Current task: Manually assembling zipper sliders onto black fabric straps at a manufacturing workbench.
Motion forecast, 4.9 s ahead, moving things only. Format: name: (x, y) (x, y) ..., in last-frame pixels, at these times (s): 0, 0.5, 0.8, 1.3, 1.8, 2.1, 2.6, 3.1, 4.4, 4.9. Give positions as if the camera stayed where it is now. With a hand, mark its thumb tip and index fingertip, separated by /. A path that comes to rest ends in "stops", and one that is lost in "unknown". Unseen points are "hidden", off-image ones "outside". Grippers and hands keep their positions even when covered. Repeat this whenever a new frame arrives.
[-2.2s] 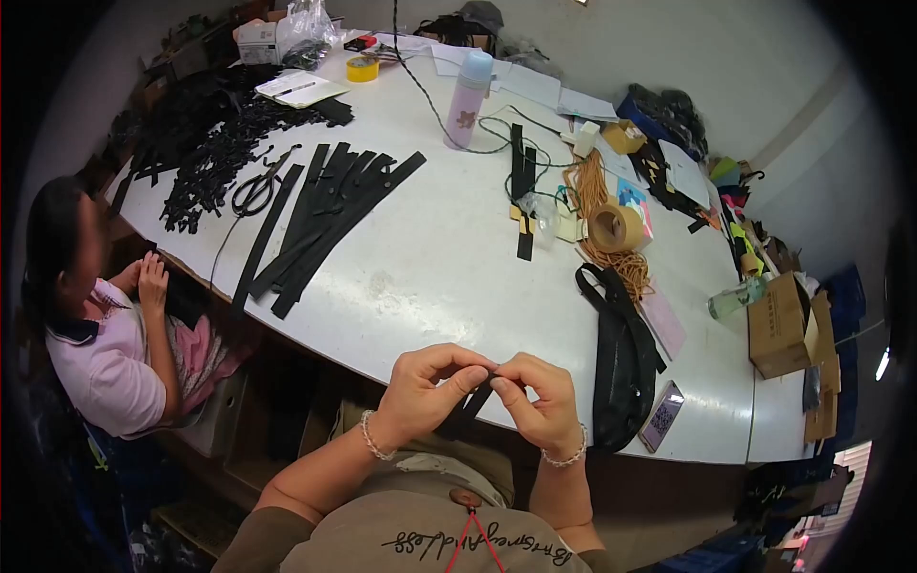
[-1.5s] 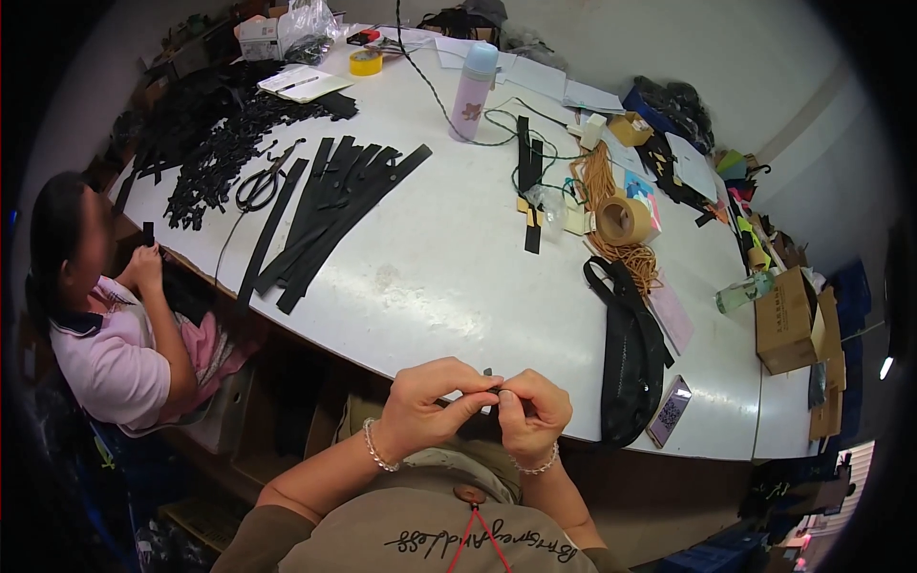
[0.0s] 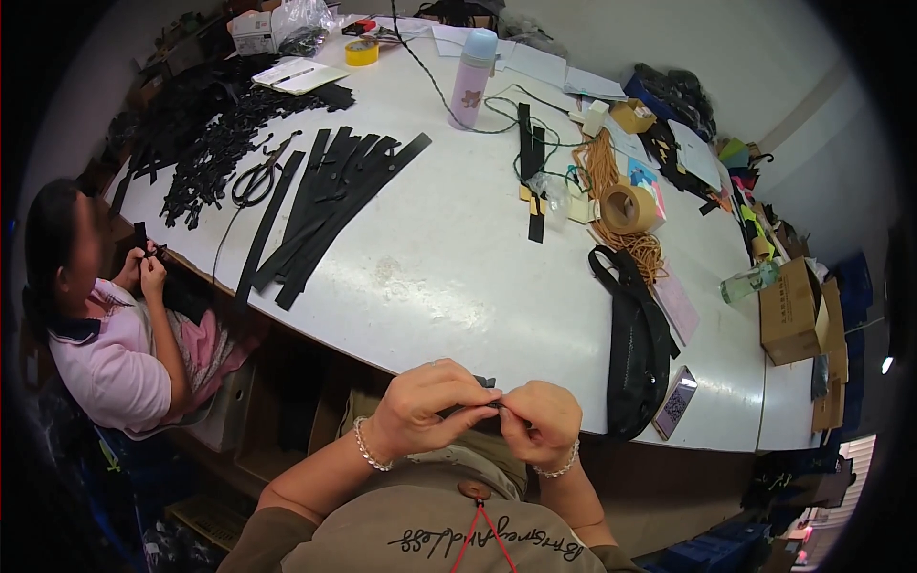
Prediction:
black zipper strap: (487, 408) (485, 415) (485, 399) (482, 407) (482, 424) (482, 430) (476, 436) (478, 433) (466, 449) (462, 450)
left hand: (489, 411)/(492, 394) (487, 410)/(492, 398) (485, 395)/(489, 379) (482, 397)/(486, 380) (488, 410)/(489, 399) (490, 412)/(492, 401) (480, 413)/(483, 404) (476, 412)/(487, 394) (473, 410)/(474, 413) (469, 412)/(470, 414)
right hand: (509, 405)/(507, 405) (503, 405)/(502, 405) (495, 397)/(498, 388) (500, 397)/(502, 388) (502, 403)/(506, 401) (505, 405)/(509, 401) (501, 405)/(501, 401) (499, 403)/(505, 401) (482, 412)/(479, 418) (483, 413)/(480, 414)

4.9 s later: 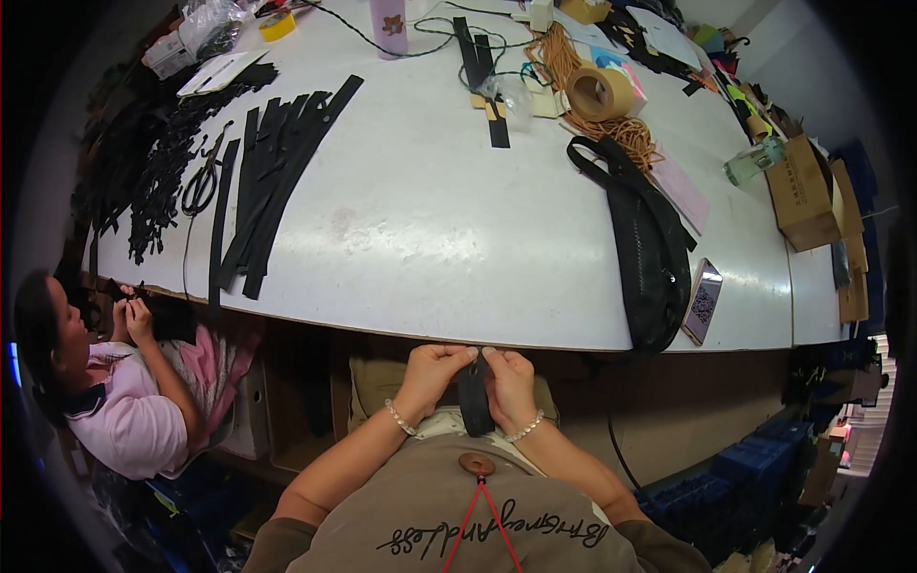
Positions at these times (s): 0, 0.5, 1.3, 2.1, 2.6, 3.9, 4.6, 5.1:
black zipper strap: (474, 397) (472, 399) (472, 397) (468, 399) (472, 407) (474, 420) (478, 400) (478, 400)
left hand: (472, 353)/(474, 355) (469, 357)/(474, 358) (471, 353)/(473, 355) (466, 357)/(468, 361) (471, 368)/(473, 363) (467, 393)/(464, 396) (476, 359)/(479, 356) (475, 358)/(477, 363)
right hand: (488, 351)/(484, 353) (490, 352)/(486, 354) (493, 352)/(487, 360) (484, 355)/(482, 357) (487, 369)/(486, 364) (485, 391)/(485, 392) (491, 359)/(490, 357) (491, 356)/(492, 356)

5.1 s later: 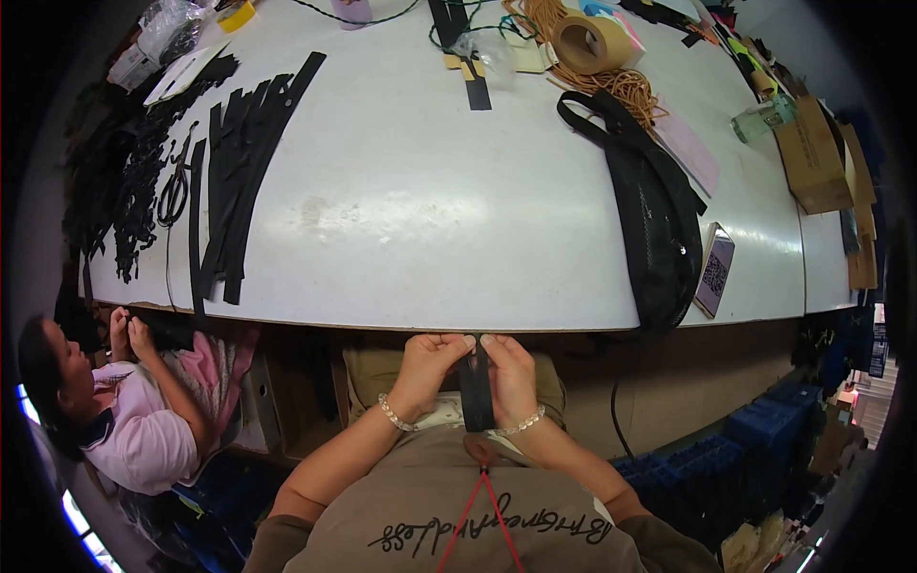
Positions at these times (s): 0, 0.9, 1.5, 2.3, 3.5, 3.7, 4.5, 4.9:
black zipper strap: (476, 387) (474, 388) (474, 397) (478, 389) (484, 409) (481, 404) (478, 376) (449, 371)
left hand: (470, 343)/(471, 348) (466, 345)/(468, 344) (469, 360)/(467, 352) (470, 342)/(475, 349) (473, 386)/(469, 372) (472, 375)/(469, 363) (443, 342)/(441, 338) (424, 320)/(424, 331)
right hand: (486, 339)/(487, 339) (485, 339)/(481, 342) (487, 360)/(489, 351) (486, 340)/(483, 341) (495, 378)/(503, 368) (494, 366)/(500, 358) (462, 343)/(446, 328) (438, 338)/(425, 341)

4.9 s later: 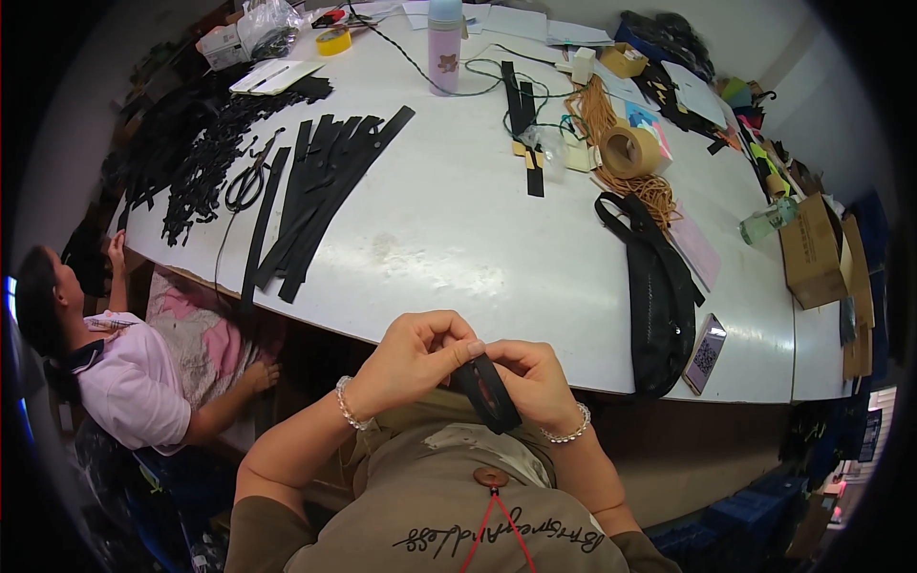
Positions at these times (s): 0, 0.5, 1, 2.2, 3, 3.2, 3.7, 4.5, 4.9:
black zipper strap: (487, 393) (468, 387) (466, 399) (474, 388) (477, 400) (482, 405) (476, 409) (477, 398) (474, 395)
left hand: (478, 348)/(473, 358) (459, 337)/(458, 351) (463, 352)/(461, 362) (465, 376)/(464, 363) (469, 383)/(467, 368) (472, 391)/(475, 381) (469, 377)/(468, 383) (459, 361)/(459, 378) (459, 349)/(461, 368)
right hand: (483, 365)/(472, 366) (470, 370)/(460, 366) (470, 377)/(461, 377) (494, 374)/(492, 363) (493, 378)/(492, 373) (497, 372)/(489, 367) (472, 387)/(463, 384) (474, 378)/(467, 376) (469, 370)/(460, 372)

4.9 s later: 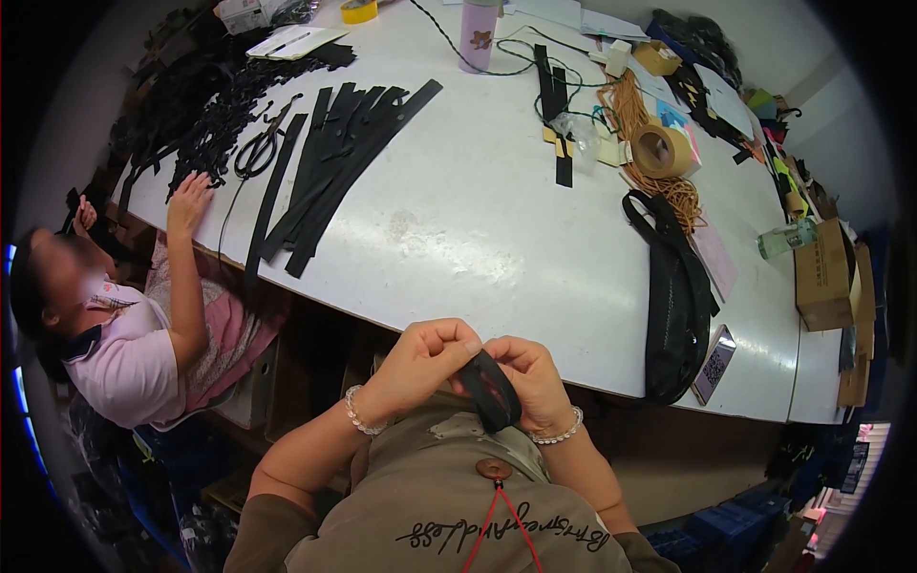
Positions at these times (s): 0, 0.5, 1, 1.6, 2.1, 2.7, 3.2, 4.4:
left hand: (480, 342)/(479, 362) (473, 325)/(476, 341) (482, 345)/(484, 358) (486, 354)/(487, 367) (487, 377)/(484, 361) (484, 394)/(488, 373) (485, 405)/(490, 380) (479, 419)/(474, 402)
right hand: (487, 365)/(477, 365) (486, 354)/(476, 350) (494, 374)/(489, 368) (499, 386)/(487, 380) (517, 375)/(514, 361) (509, 386)/(513, 376) (507, 396)/(511, 386) (497, 410)/(494, 411)

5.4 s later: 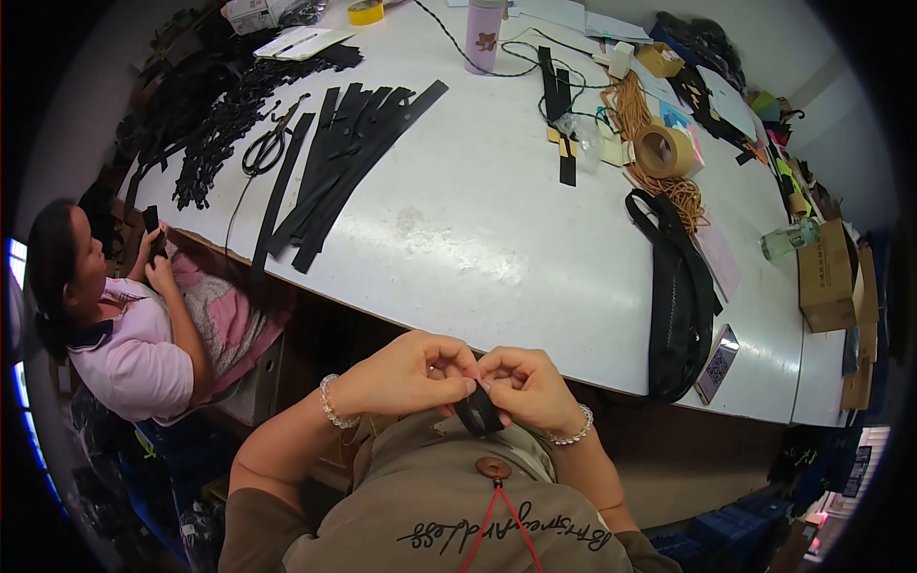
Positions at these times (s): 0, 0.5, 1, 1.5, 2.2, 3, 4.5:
black zipper strap: (477, 410) (478, 410) (477, 413) (469, 422) (476, 367) (478, 357) (332, 163)
left hand: (475, 386)/(477, 385) (476, 368)/(472, 382) (472, 358)/(471, 382) (457, 338)/(454, 361) (476, 347)/(477, 350) (475, 323)/(479, 328) (334, 123)/(346, 129)
right hand: (486, 386)/(476, 381) (481, 395)/(470, 402) (482, 398)/(466, 405) (484, 429)/(466, 426) (485, 380)/(471, 381) (484, 366)/(466, 366) (513, 356)/(505, 349)

